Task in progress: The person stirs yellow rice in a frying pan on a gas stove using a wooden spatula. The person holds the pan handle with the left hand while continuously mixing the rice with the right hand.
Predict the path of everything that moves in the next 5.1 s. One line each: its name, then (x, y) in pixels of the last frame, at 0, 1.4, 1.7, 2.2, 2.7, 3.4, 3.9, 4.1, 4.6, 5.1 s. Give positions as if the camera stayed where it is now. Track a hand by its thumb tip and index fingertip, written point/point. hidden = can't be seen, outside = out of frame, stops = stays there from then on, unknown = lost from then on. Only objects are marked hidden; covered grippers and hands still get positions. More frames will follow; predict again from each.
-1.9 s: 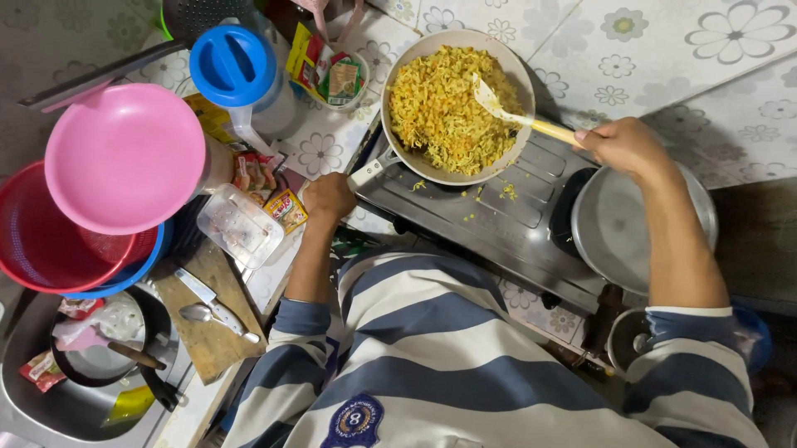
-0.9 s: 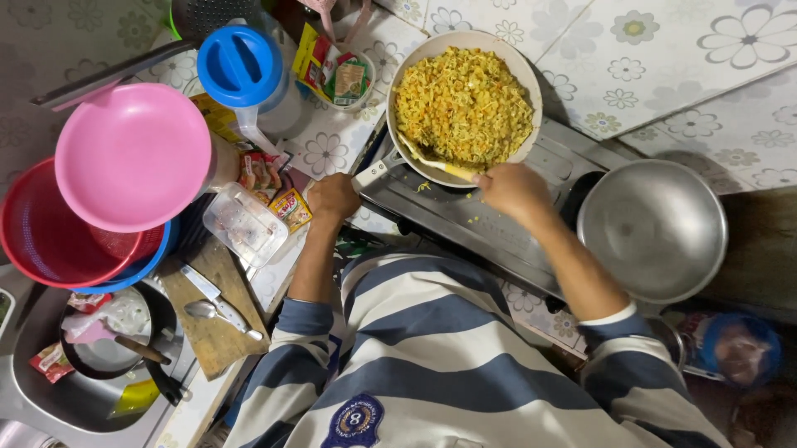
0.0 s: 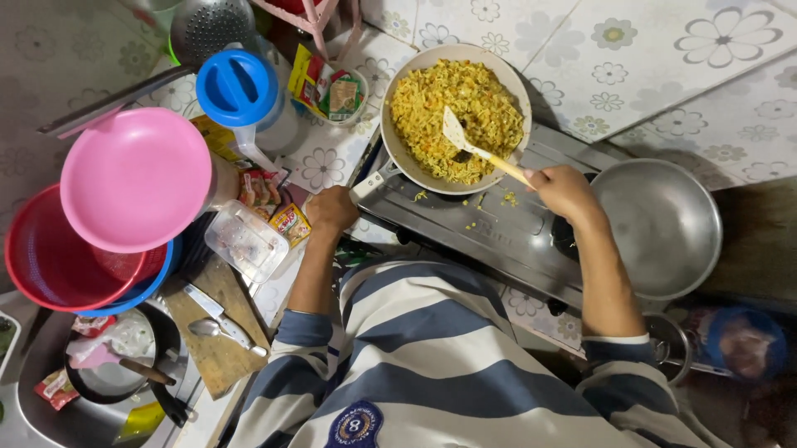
white spatula with wooden handle: (487, 156) (470, 163) (481, 158) (487, 139) (477, 109) (499, 152) (540, 98) (522, 96) (498, 114) (542, 87)
right hand: (529, 178)/(529, 191) (489, 192)/(502, 200) (519, 184)/(522, 200) (508, 185)/(513, 180) (484, 155)/(489, 149) (522, 198)/(517, 199) (548, 150)/(558, 139) (535, 143)/(546, 130) (529, 139)/(529, 143) (567, 123)/(574, 125)

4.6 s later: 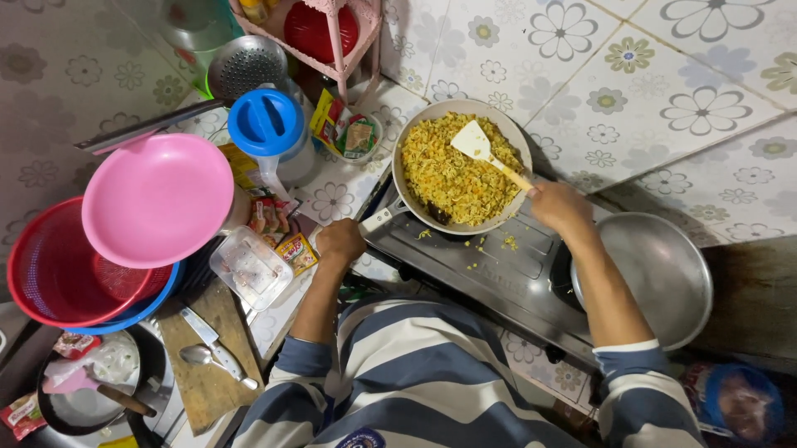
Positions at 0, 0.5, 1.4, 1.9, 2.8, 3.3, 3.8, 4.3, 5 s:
white spatula with wooden handle: (501, 165) (542, 144) (490, 159) (524, 162) (457, 112) (438, 149) (485, 167) (535, 144) (478, 180)
right hand: (529, 189)/(529, 193) (564, 178)/(571, 180) (526, 187)/(520, 174) (560, 190)/(568, 171) (503, 113)/(491, 111) (474, 140)/(474, 140) (534, 159)/(517, 154) (598, 168)/(584, 149) (523, 206)/(513, 191)

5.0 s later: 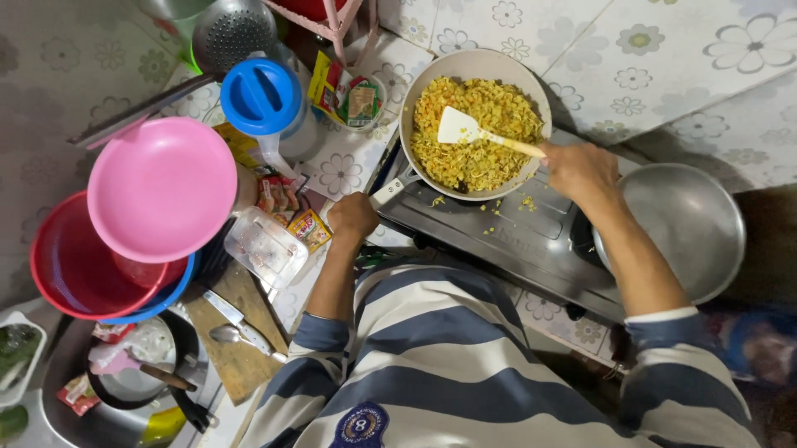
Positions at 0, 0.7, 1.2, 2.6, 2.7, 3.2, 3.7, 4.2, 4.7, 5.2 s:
white spatula with wooden handle: (496, 138) (539, 113) (511, 90) (498, 176) (500, 176) (508, 191) (505, 145) (482, 147) (465, 167) (512, 157)
right hand: (546, 163)/(534, 147) (560, 164)/(564, 158) (560, 127)/(557, 107) (461, 223)/(486, 216) (461, 218)/(483, 216) (468, 223)/(490, 225) (481, 183)/(494, 176) (454, 194)/(481, 185) (445, 218)/(460, 207) (483, 203)/(502, 196)

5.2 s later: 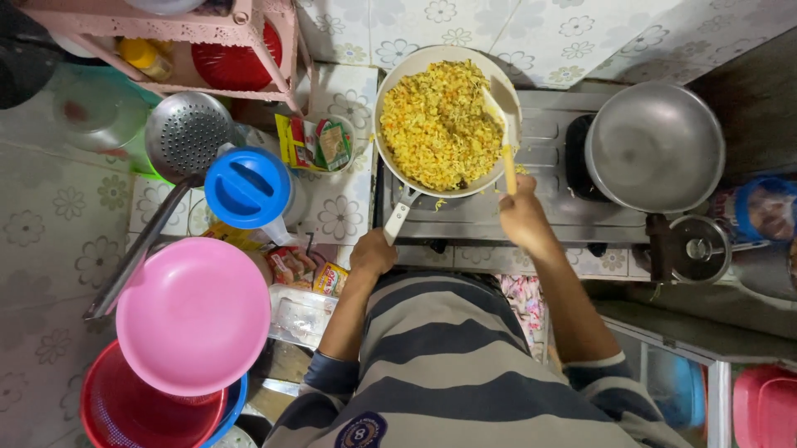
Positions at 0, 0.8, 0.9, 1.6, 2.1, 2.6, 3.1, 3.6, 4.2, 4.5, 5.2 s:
white spatula with wooden handle: (507, 148) (491, 86) (483, 91) (492, 134) (499, 151) (507, 163) (513, 148) (522, 166) (501, 131) (502, 135) (493, 130)
right hand: (499, 200)/(511, 185) (524, 100)/(525, 97) (511, 102)/(521, 101) (532, 168)/(515, 148) (547, 196)/(532, 176) (551, 205)/(539, 183) (553, 192)/(547, 173) (560, 211)/(554, 188) (538, 179)/(531, 156) (531, 179)/(529, 159) (519, 164)/(517, 147)

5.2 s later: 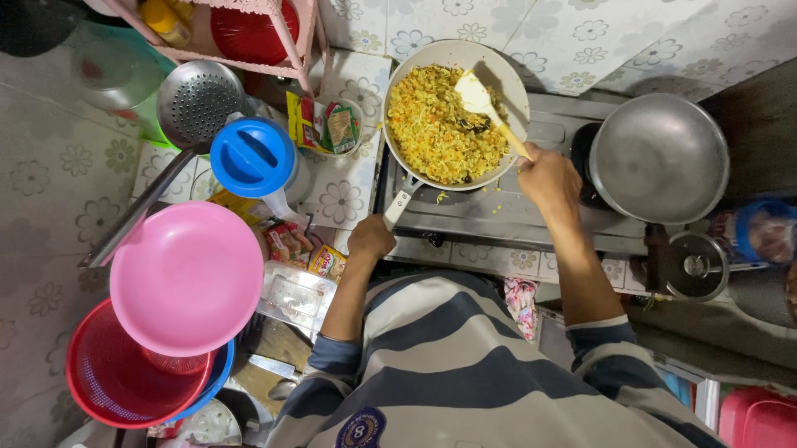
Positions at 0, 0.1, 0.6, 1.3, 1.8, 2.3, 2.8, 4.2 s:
white spatula with wooden handle: (501, 124) (492, 124) (496, 141) (496, 131) (509, 123) (519, 116) (479, 149) (523, 104)
right hand: (524, 160)/(523, 144) (515, 160)/(513, 145) (529, 184)/(520, 165) (526, 168)/(519, 145) (536, 162)/(533, 142) (550, 161)/(549, 143) (508, 188)/(504, 167) (577, 116)/(592, 120)

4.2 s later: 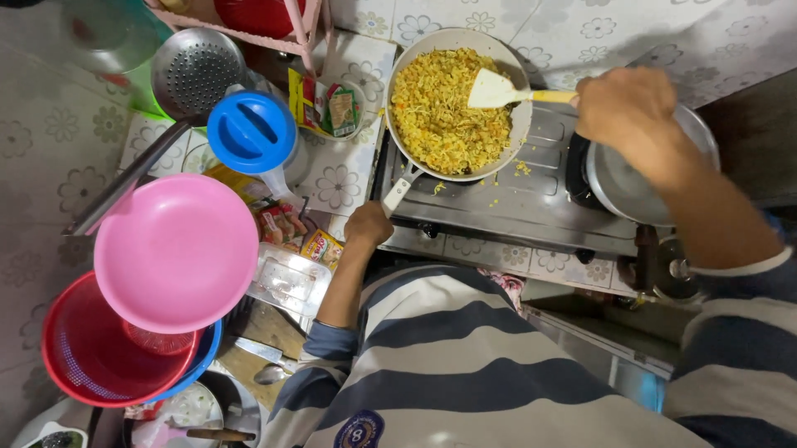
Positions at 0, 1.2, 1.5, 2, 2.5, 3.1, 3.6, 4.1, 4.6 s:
white spatula with wooden handle: (530, 96) (580, 95) (578, 116) (569, 103) (519, 138) (495, 133) (504, 129) (532, 99) (537, 86)
right hand: (584, 110)/(598, 116) (641, 69)/(649, 87) (634, 92)/(641, 106) (635, 81)/(628, 96) (550, 116)/(556, 128) (509, 141)/(507, 147) (535, 144)/(528, 137) (563, 126)/(562, 122) (567, 116)/(571, 118)

